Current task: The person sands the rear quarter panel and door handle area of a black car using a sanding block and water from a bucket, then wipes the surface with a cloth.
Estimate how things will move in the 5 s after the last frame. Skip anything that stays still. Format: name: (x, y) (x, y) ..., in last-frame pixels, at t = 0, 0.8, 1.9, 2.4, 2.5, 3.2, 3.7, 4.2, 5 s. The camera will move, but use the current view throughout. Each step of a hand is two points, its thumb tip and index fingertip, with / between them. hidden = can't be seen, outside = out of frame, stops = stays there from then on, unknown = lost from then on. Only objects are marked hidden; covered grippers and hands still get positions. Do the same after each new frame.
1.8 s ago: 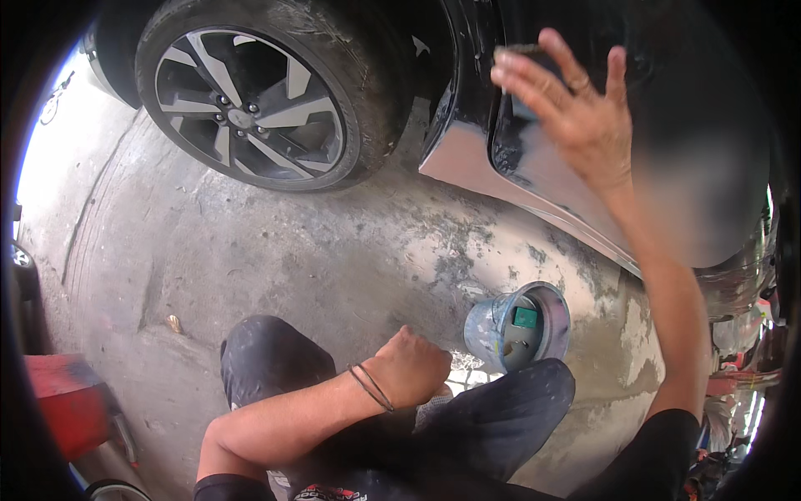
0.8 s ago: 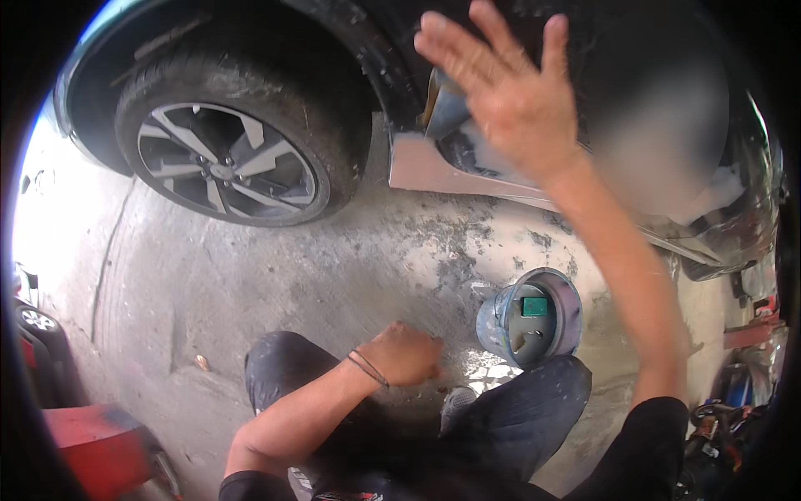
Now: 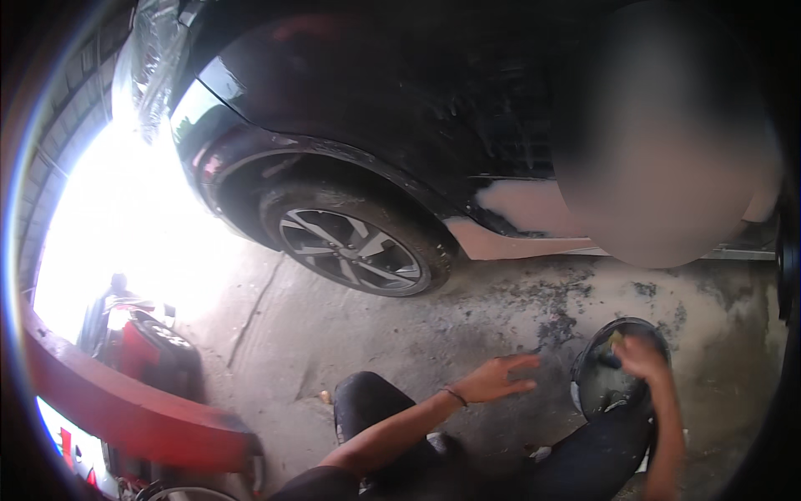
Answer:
yellow and grey sanding block: (617, 341) (357, 224) hidden hidden hidden outside outside outside (233, 13)
left hand: (533, 385)/(538, 358) (371, 214)/(364, 202) (347, 36)/(288, 12) outside (530, 39)/outside outside outside outside (253, 5)/(239, 6)
right hand: (615, 349)/(620, 356) (517, 302)/(517, 298) (524, 316)/(523, 292) (533, 307)/(532, 284) (533, 313)/(532, 291) (533, 319)/(532, 293) (536, 313)/(534, 287) (529, 322)/(526, 298) (548, 318)/(547, 296)

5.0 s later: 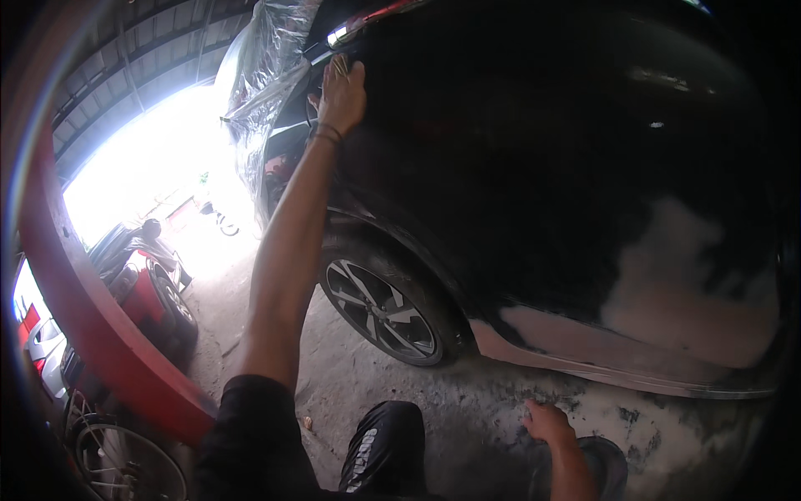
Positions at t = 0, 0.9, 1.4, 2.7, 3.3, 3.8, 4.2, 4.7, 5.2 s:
yellow and grey sanding block: (340, 66) (310, 71) (315, 90) (355, 122) (401, 133) (506, 210) (590, 171) (578, 233) (518, 288)
left hand: (360, 68)/(347, 60) (327, 68)/(313, 61) (329, 91)/(311, 81) (399, 146)/(370, 101) (431, 161)/(417, 118) (512, 251)/(527, 201) (598, 210)/(621, 154) (578, 263)/(609, 218) (509, 314)/(546, 294)
right hand: (523, 419)/(529, 400) (510, 426)/(516, 405) (518, 424)/(525, 403) (512, 422)/(519, 400) (505, 417)/(511, 395) (510, 414)/(511, 394) (505, 418)/(506, 401) (515, 417)/(514, 400) (507, 424)/(507, 417)

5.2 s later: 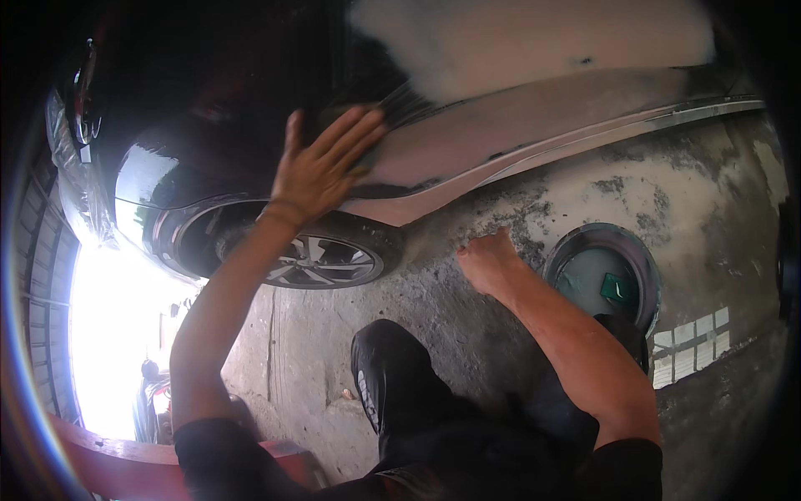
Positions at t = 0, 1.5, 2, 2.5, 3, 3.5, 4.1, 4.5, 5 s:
yellow and grey sanding block: (348, 144) hidden hidden (120, 183) (148, 192) (149, 197) (106, 195) (136, 196) (186, 188)
left hand: (366, 171)/(380, 126) (238, 148)/(188, 142) (155, 159)/(124, 161) (130, 173)/(107, 178) (157, 178)/(127, 185) (148, 190)/(133, 196) (121, 178)/(103, 195) (139, 184)/(127, 199) (193, 177)/(177, 189)
right hand: (476, 272)/(474, 265) (484, 273)/(479, 252) (480, 272)/(474, 248) (481, 279)/(477, 255) (487, 289)/(480, 265) (491, 282)/(485, 259) (489, 285)/(484, 260) (491, 283)/(484, 258) (486, 281)/(478, 255)

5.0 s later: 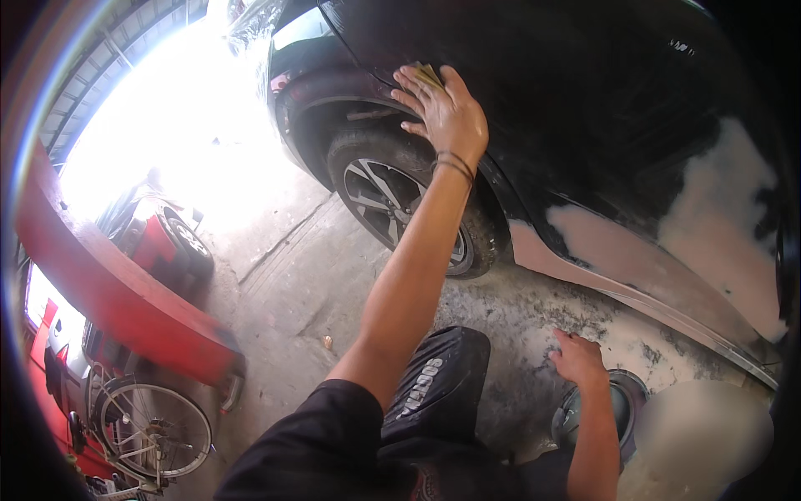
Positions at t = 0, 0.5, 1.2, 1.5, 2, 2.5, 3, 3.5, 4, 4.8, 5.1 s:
yellow and grey sanding block: (427, 78) (379, 69) (412, 59) (429, 68) (415, 70) (552, 172) (559, 218) (570, 248) (604, 207) (558, 75) (389, 47)
left hand: (449, 79)/(412, 68) (401, 68)/(371, 59) (438, 59)/(393, 60) (453, 67)/(410, 63) (443, 82)/(432, 62) (571, 177)/(519, 144) (576, 230)/(542, 187) (586, 256)/(557, 218) (612, 221)/(601, 169) (587, 114)/(573, 51) (418, 59)/(403, 26)
right hand: (553, 356)/(558, 333) (552, 352)/(556, 329) (554, 354)/(560, 330) (555, 351)/(561, 328) (550, 354)/(555, 330) (545, 356)/(550, 334) (551, 359)/(557, 333) (554, 358)/(559, 335) (548, 357)/(553, 340) (503, 438)/(482, 427) outside

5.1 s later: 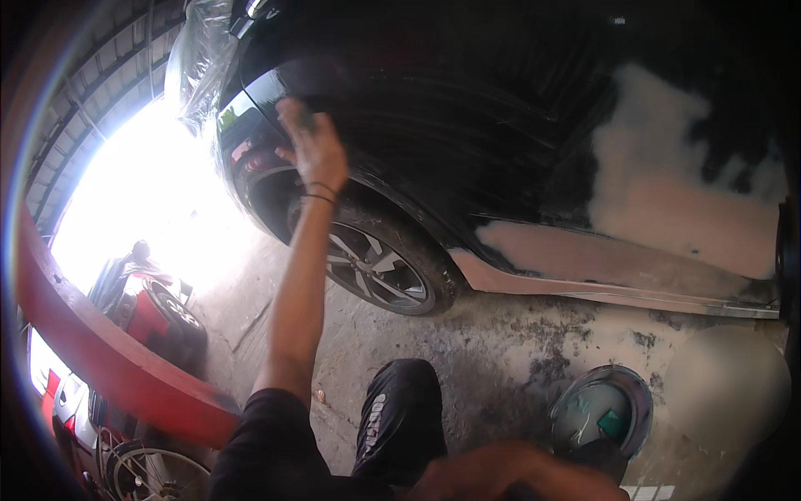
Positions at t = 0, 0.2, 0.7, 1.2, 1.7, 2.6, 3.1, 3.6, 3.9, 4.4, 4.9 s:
yellow and grey sanding block: (305, 121) (360, 113) (491, 105) (608, 297) (635, 401) (611, 425) (603, 435) (612, 450) (609, 455) (733, 300) hidden
blue-green cloth: hidden hidden hidden hidden hidden (605, 407) (584, 415) (591, 433) (598, 468) (729, 415) hidden
left hand: (332, 127)/(315, 99) (381, 110)/(332, 80) (501, 130)/(491, 68) (518, 138)/(507, 82) (619, 417)/(612, 392) (611, 408)/(608, 411) (602, 388)/(600, 398) (605, 427)/(605, 424) (634, 429)/(622, 431) (758, 368)/(748, 389) unknown
right hand: outside (429, 484)/(414, 481) (463, 387)/(461, 374) (552, 285)/(567, 253) (631, 407)/(640, 401) (621, 435)/(622, 431) (610, 444)/(621, 439) (607, 449)/(616, 450) (617, 450)/(616, 450) (673, 428)/(666, 412) unknown

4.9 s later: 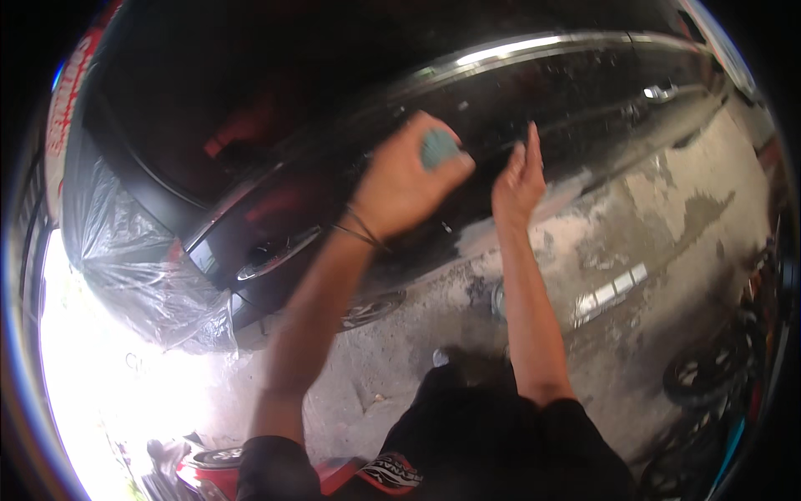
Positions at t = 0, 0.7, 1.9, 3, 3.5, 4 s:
yellow and grey sanding block: (522, 140) hidden (571, 114) (625, 96) (608, 119) (619, 130)
blue-green cloth: (438, 149) (458, 108) (570, 67) stops
left hand: (466, 164)/(448, 147) (462, 113)/(490, 103) (568, 73)/(589, 71) (571, 72)/(589, 69) stops
right hand: (521, 152)/(534, 133) (467, 154)/(496, 147) (562, 117)/(578, 115) (615, 104)/(624, 98) (601, 130)/(614, 124) (610, 136)/(620, 132)

